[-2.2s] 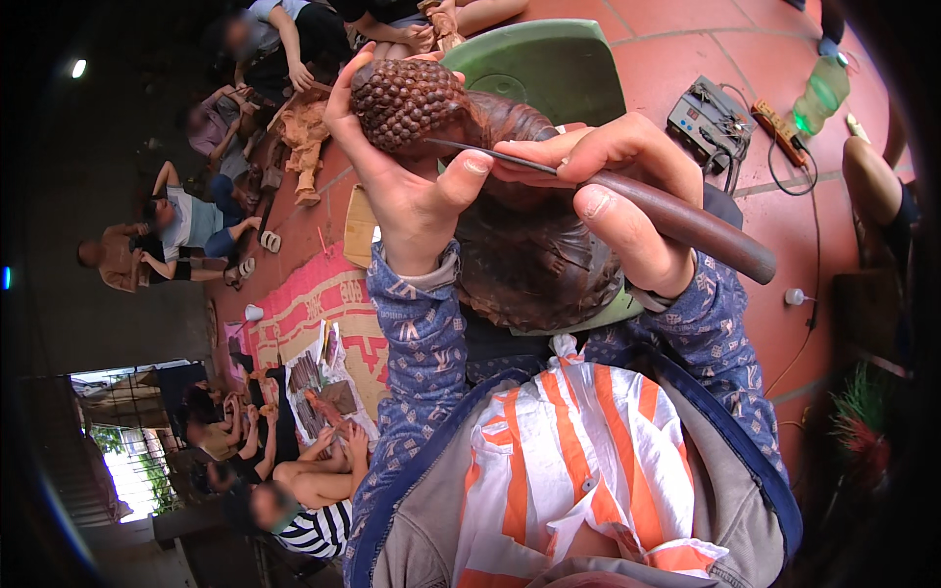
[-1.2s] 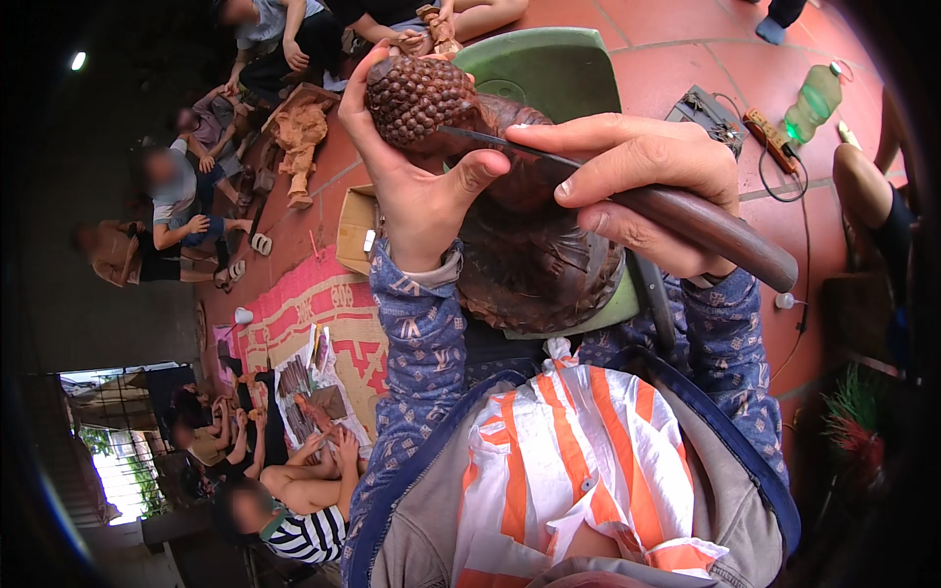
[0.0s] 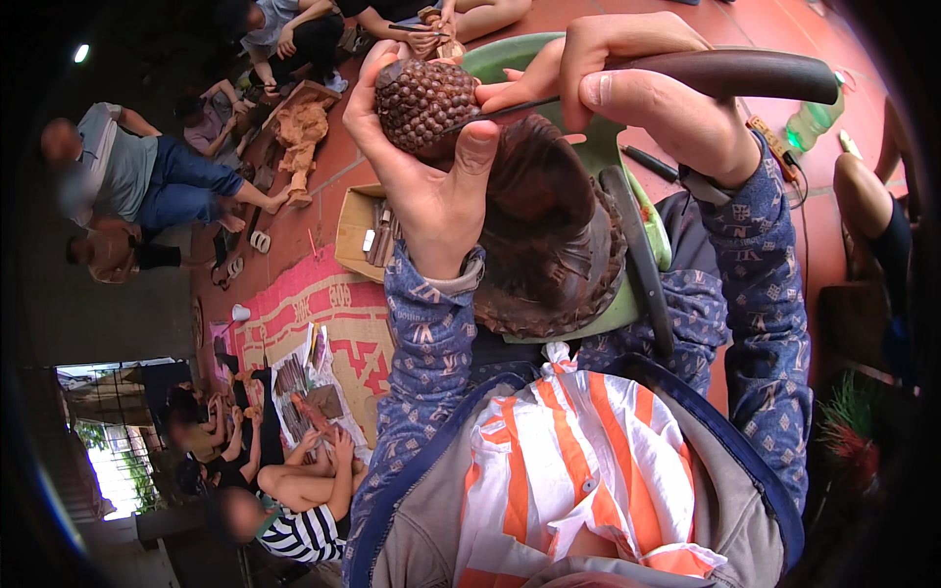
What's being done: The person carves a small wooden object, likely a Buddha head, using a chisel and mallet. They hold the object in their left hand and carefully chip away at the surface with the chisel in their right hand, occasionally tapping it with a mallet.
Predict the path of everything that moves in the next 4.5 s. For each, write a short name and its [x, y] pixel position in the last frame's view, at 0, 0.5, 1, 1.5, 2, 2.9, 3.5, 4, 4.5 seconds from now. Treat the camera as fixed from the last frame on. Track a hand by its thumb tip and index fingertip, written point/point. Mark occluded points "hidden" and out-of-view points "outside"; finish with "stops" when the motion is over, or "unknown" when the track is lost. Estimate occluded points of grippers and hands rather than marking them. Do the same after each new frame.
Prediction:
wooden-handled carving chisel: [669, 72] [675, 102] [667, 133] [672, 62] [677, 111] [700, 133] [697, 75] [689, 170] [667, 235]
dark wooden Buddha statue: [522, 203] [525, 203] [524, 204] [528, 212] [527, 207] [521, 182] [526, 198] [528, 210] [523, 213]
left hand: [509, 132]/[378, 59] [516, 137]/[371, 59] [510, 144]/[371, 59] [514, 137]/[378, 65] [517, 141]/[375, 60] [481, 103]/[375, 30] [494, 119]/[384, 50] [500, 147]/[383, 54] [486, 137]/[382, 53]
right hand: [595, 94]/[585, 124] [611, 109]/[611, 133] [606, 150]/[602, 156] [592, 83]/[594, 110] [611, 116]/[610, 133] [599, 92]/[552, 96] [560, 73]/[547, 70] [564, 168]/[573, 164] [553, 181]/[550, 171]

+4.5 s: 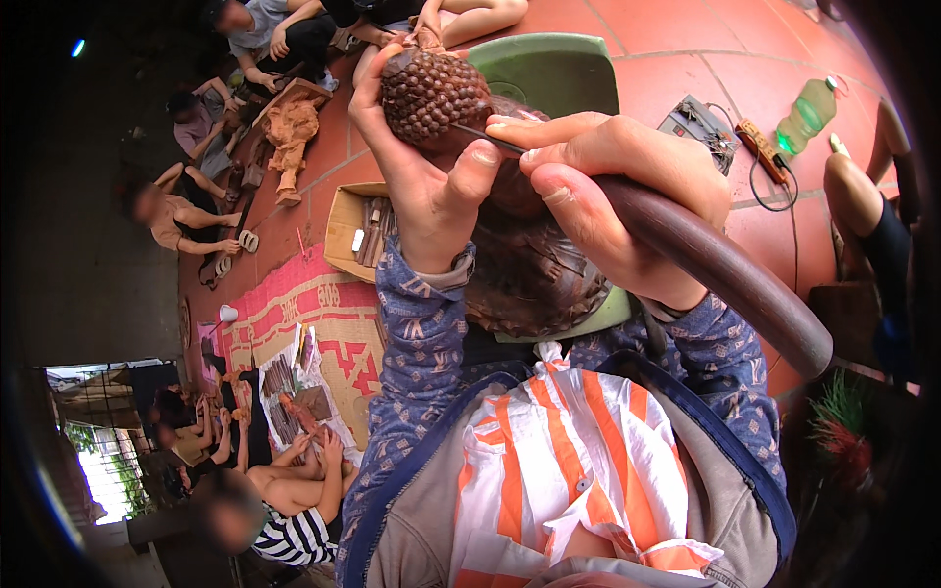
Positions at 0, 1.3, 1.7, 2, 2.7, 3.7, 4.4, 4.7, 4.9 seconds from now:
wooden-handled carving chisel: [665, 229] [650, 212] [671, 162] [752, 214] [389, 317] [312, 310] [304, 332] [302, 340] [279, 333]
dark wooden Buddha statue: [518, 209] [526, 211] [536, 201] [525, 185] [525, 185] [487, 216] [485, 221] stops
left hand: [483, 131]/[380, 46] [499, 137]/[382, 46] [530, 162]/[378, 44] [423, 216]/[310, 153] [519, 320]/[490, 273] [375, 203]/[312, 215] [366, 187]/[303, 213] [375, 184]/[314, 203] [369, 196]/[302, 212]
right hand: [551, 173]/[548, 164] [551, 178]/[547, 175] [595, 142]/[570, 148] [676, 188]/[642, 216] [555, 303]/[559, 301] [463, 176]/[452, 86] [457, 178]/[444, 86] stops

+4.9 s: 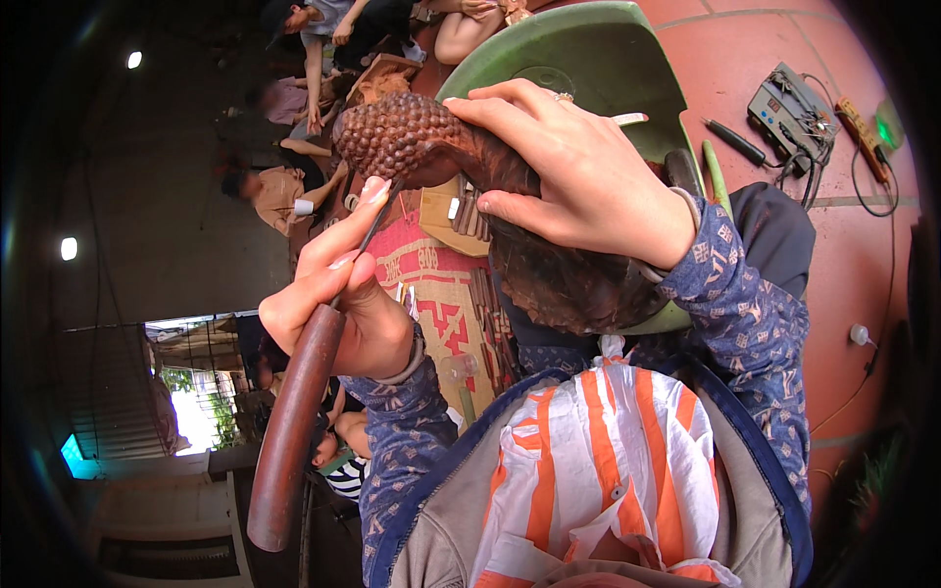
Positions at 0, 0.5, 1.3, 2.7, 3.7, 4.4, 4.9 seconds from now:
wooden-handled carving chisel: [312, 360] [326, 368] [320, 362] [311, 346] [693, 147] [661, 92] [701, 96]
dark wooden Buddha statue: [526, 235] [530, 237] [531, 237] [526, 195] [535, 234] [541, 225] [542, 229]
left hand: [372, 253]/[329, 262] [373, 253]/[327, 265] [374, 270]/[326, 268] [408, 301]/[383, 286] [516, 225]/[335, 129] [524, 155]/[386, 85] [524, 151]/[390, 87]
right hand: [497, 188]/[466, 104] [497, 191]/[464, 105] [501, 193]/[469, 108] [517, 203]/[489, 93] [583, 157]/[597, 136] [551, 118]/[580, 113] [622, 93]/[628, 104]

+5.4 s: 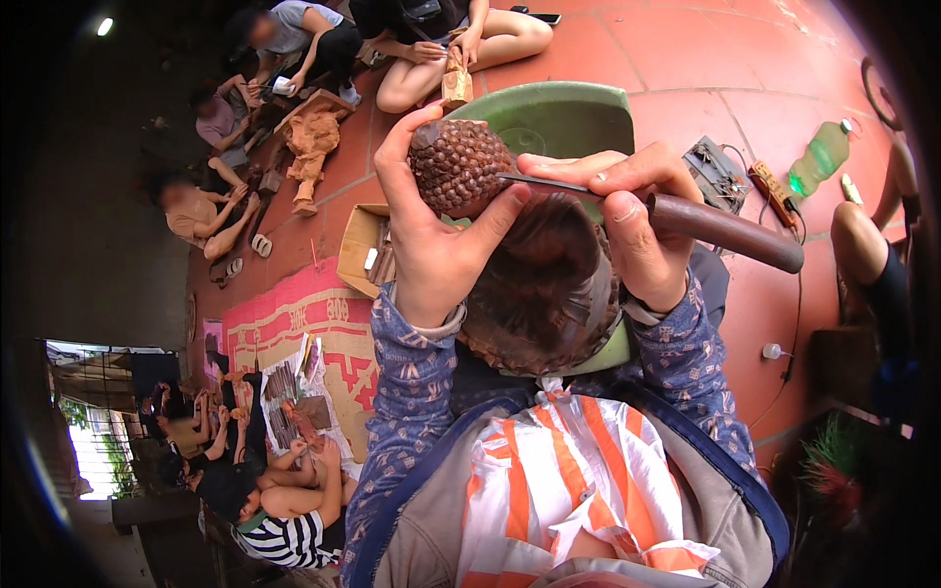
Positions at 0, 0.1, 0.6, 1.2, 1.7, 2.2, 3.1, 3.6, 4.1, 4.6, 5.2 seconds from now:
wooden-handled carving chisel: [676, 216] [672, 242] [622, 326] [684, 184] [681, 162] [712, 171] [674, 202] [677, 184] [677, 208] [689, 167] [710, 246]
dark wooden Buddha statue: [526, 257] [529, 256] [519, 262] [528, 257] [528, 252] [527, 250] [529, 250] [531, 254] [531, 252] [533, 250] [537, 237]
left hand: [525, 189]/[428, 107] [527, 190]/[433, 109] [523, 194]/[437, 112] [538, 189]/[446, 110] [529, 183]/[436, 105] [536, 180]/[445, 95] [531, 171]/[447, 95] [536, 180]/[451, 100] [538, 178]/[452, 97] [539, 182]/[453, 100] [524, 281]/[416, 201]
right hand: [604, 200]/[603, 188] [588, 218]/[598, 201] [521, 261]/[553, 248] [618, 162]/[615, 162] [599, 144]/[605, 154] [528, 181]/[578, 189] [607, 172]/[607, 165] [596, 161]/[603, 169] [609, 180]/[614, 175] [591, 152]/[591, 166] [628, 237]/[625, 242]

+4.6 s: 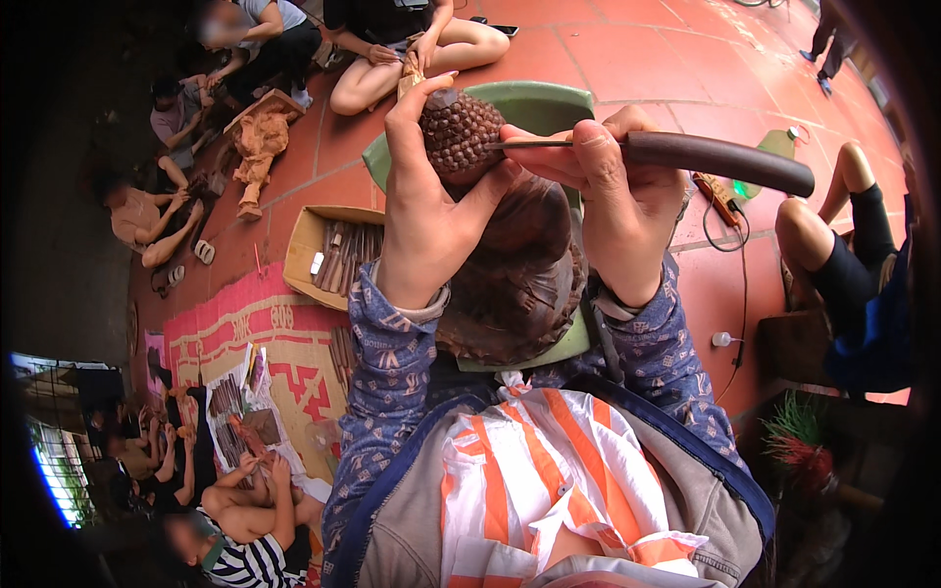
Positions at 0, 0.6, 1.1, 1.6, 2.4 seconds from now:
wooden-handled carving chisel: [669, 150] [686, 222] [640, 269] [614, 252] [485, 278]
left hand: [518, 166]/[446, 79] [507, 260]/[405, 171] [481, 301]/[457, 298] [402, 286]/[393, 263] [478, 350]/[468, 273]
right hand: [581, 134]/[577, 147] [610, 214]/[605, 220] [538, 288]/[542, 296] [513, 304]/[530, 318] [499, 347]/[494, 331]

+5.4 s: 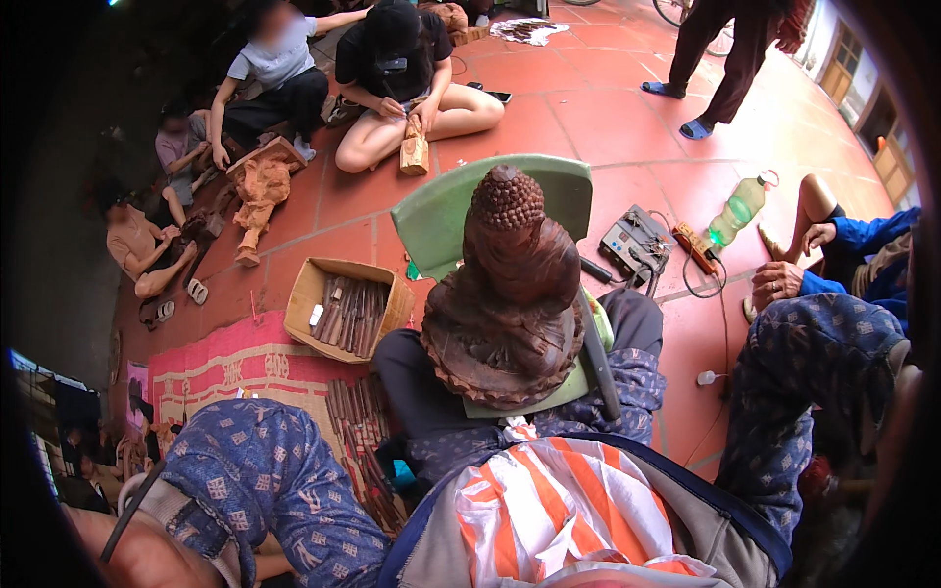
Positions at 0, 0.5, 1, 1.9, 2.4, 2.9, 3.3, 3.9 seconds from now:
wooden-handled carving chisel: hidden hidden [143, 467] [467, 348] [452, 328] [468, 327] [498, 353] [533, 324]

